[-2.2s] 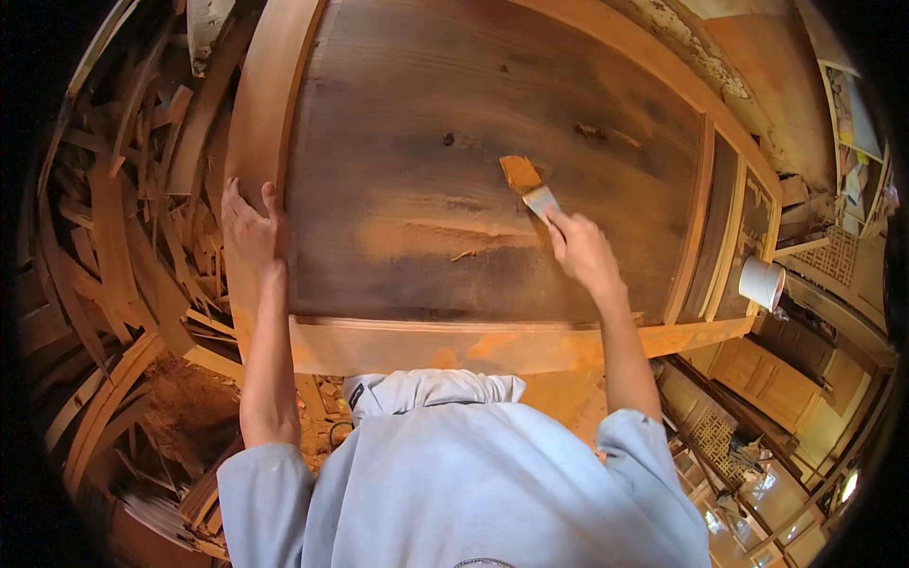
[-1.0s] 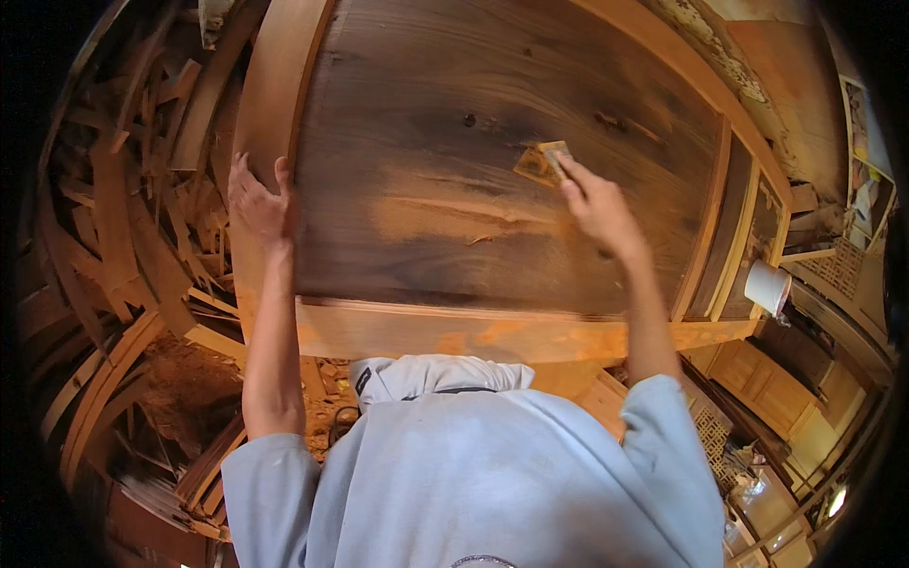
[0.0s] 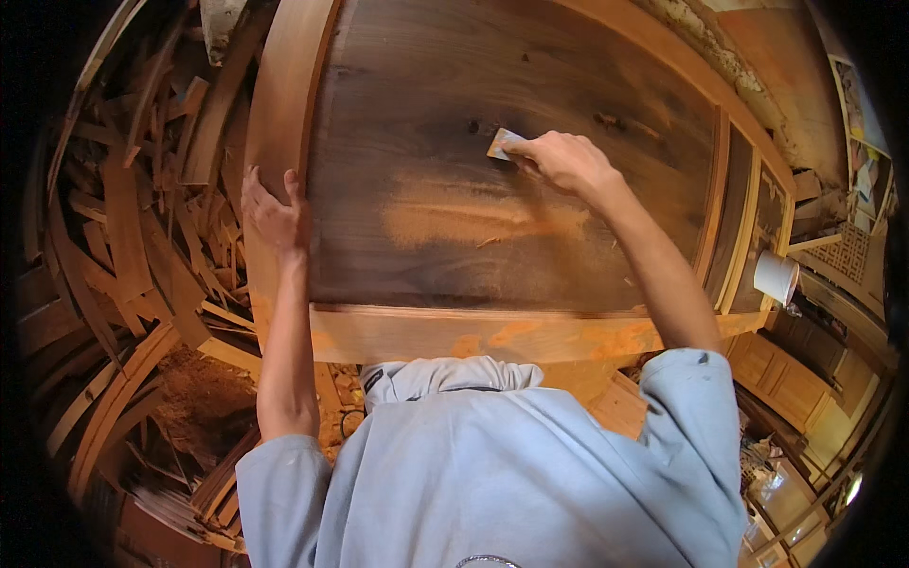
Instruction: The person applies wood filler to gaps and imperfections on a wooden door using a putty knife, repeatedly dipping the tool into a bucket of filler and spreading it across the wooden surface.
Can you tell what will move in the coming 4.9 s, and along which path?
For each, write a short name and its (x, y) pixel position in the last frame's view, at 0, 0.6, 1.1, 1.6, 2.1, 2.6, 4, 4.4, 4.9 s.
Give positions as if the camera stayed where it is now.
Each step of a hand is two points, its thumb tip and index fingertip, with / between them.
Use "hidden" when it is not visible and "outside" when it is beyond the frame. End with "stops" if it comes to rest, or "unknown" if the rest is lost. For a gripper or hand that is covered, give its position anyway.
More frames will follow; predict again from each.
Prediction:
metal putty knife: (523, 152) (547, 184) (507, 154) (531, 135) (514, 133) (500, 159) (499, 192) (596, 219) (597, 145)
right hand: (529, 162)/(520, 157) (556, 194)/(544, 185) (498, 160)/(504, 136) (525, 140)/(521, 132) (510, 132)/(499, 118) (495, 163)/(488, 145) (494, 192)/(486, 187) (602, 201)/(599, 185) (592, 145)/(598, 132)

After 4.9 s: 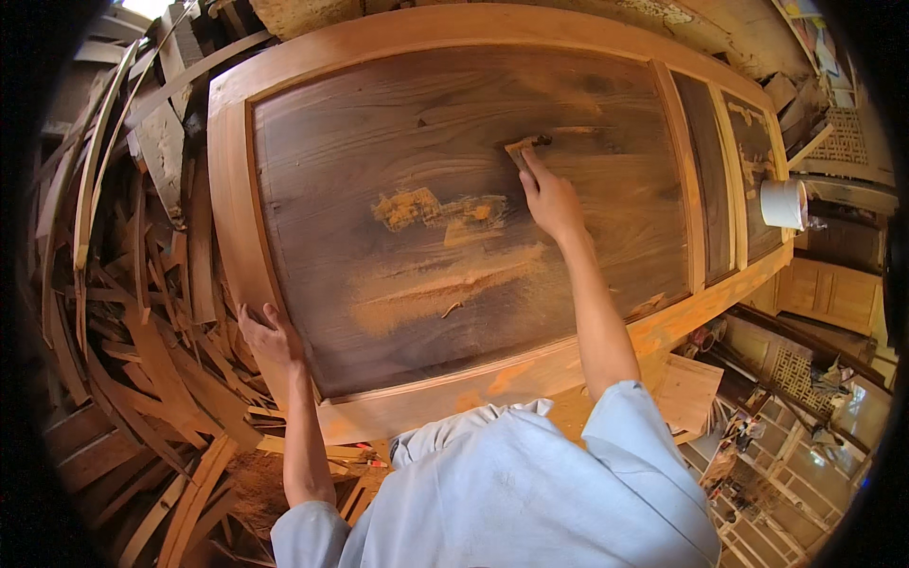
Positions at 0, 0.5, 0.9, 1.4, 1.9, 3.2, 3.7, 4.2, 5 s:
metal putty knife: (530, 169) (538, 162) (547, 160) (551, 160) (538, 143) (554, 197) (565, 179) (559, 171) (527, 211)
right hand: (523, 173)/(528, 154) (534, 171)/(536, 161) (542, 164)/(545, 149) (542, 146)/(542, 133) (526, 134)/(522, 127) (550, 178)/(550, 167) (551, 168)/(545, 160) (544, 162)/(540, 160) (510, 204)/(508, 186)

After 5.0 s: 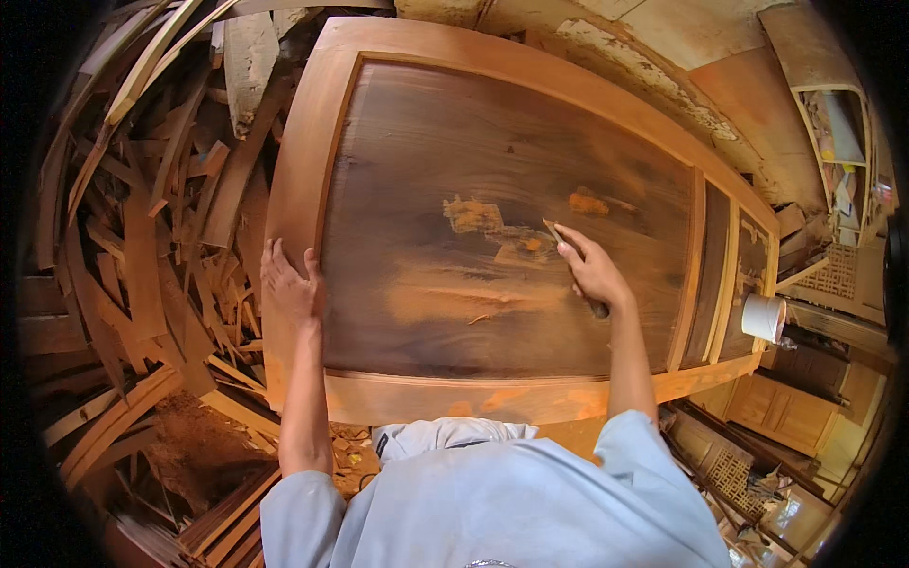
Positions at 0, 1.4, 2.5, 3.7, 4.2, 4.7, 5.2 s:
metal putty knife: (571, 257) (522, 191) (557, 335) (307, 326) (294, 319) (297, 344) (341, 359)
left hand: (309, 249)/(278, 240) (311, 250)/(279, 240) (250, 436)/(251, 418) (264, 399)/(278, 374) stops
right hand: (562, 246)/(560, 231) (514, 186)/(509, 183) (571, 311)/(557, 324) (302, 358)/(309, 326) (294, 352)/(297, 316) (293, 352)/(277, 337) (339, 367)/(325, 354)

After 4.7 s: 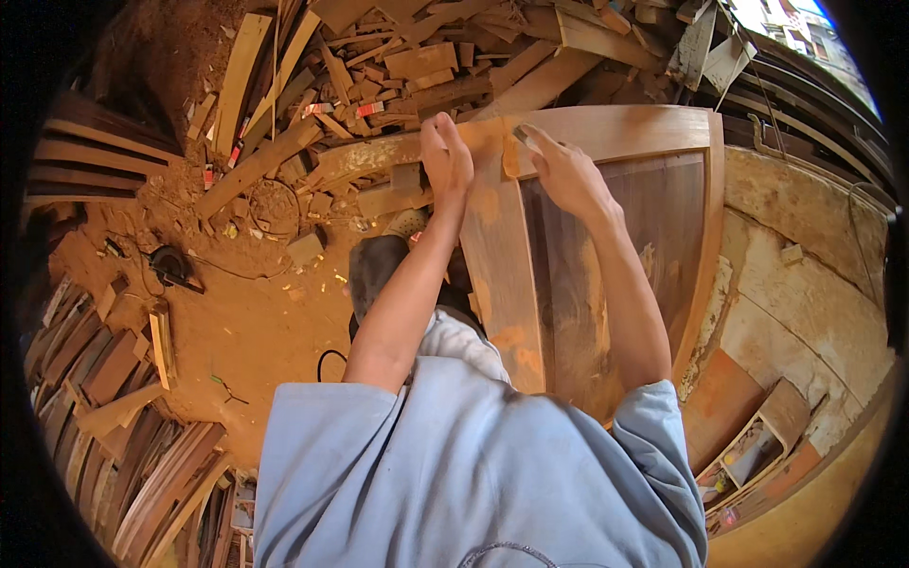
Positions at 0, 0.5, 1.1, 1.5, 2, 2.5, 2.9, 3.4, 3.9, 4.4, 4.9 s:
metal putty knife: (545, 156) (550, 210) (564, 145) (583, 167) (541, 179) (531, 159) (555, 169) (541, 187) (544, 167) (532, 160) (577, 331)
right hand: (537, 153)/(536, 127) (543, 211)/(537, 187) (530, 146)/(552, 133) (559, 149)/(574, 137) (530, 174)/(532, 151) (525, 153)/(544, 148) (547, 168)/(555, 153) (530, 183)/(528, 168) (531, 162)/(535, 140) (519, 158)/(524, 141) (590, 320)/(580, 299)

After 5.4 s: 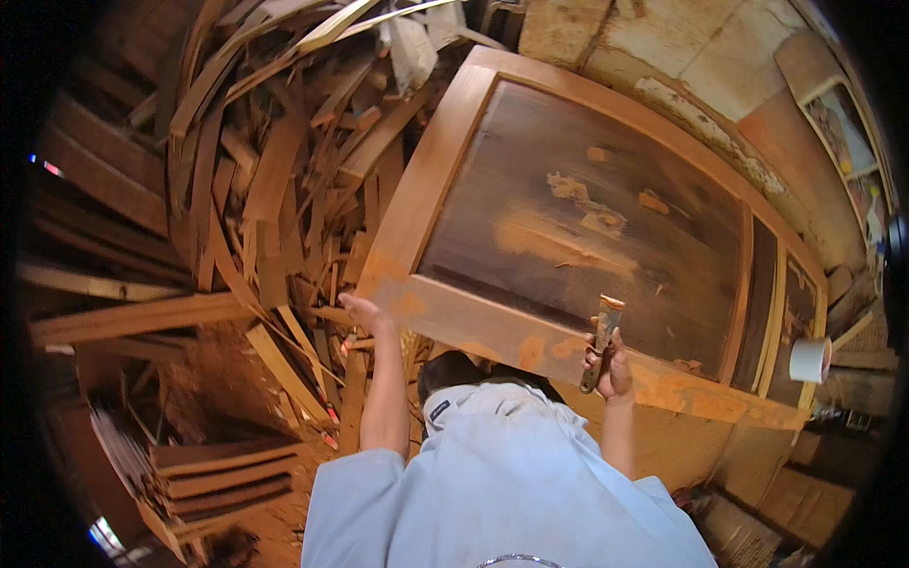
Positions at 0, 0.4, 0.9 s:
metal putty knife: (601, 342) (626, 351) (634, 320)
right hand: (619, 330)/(597, 321) (645, 344)/(625, 330) (652, 313)/(631, 300)

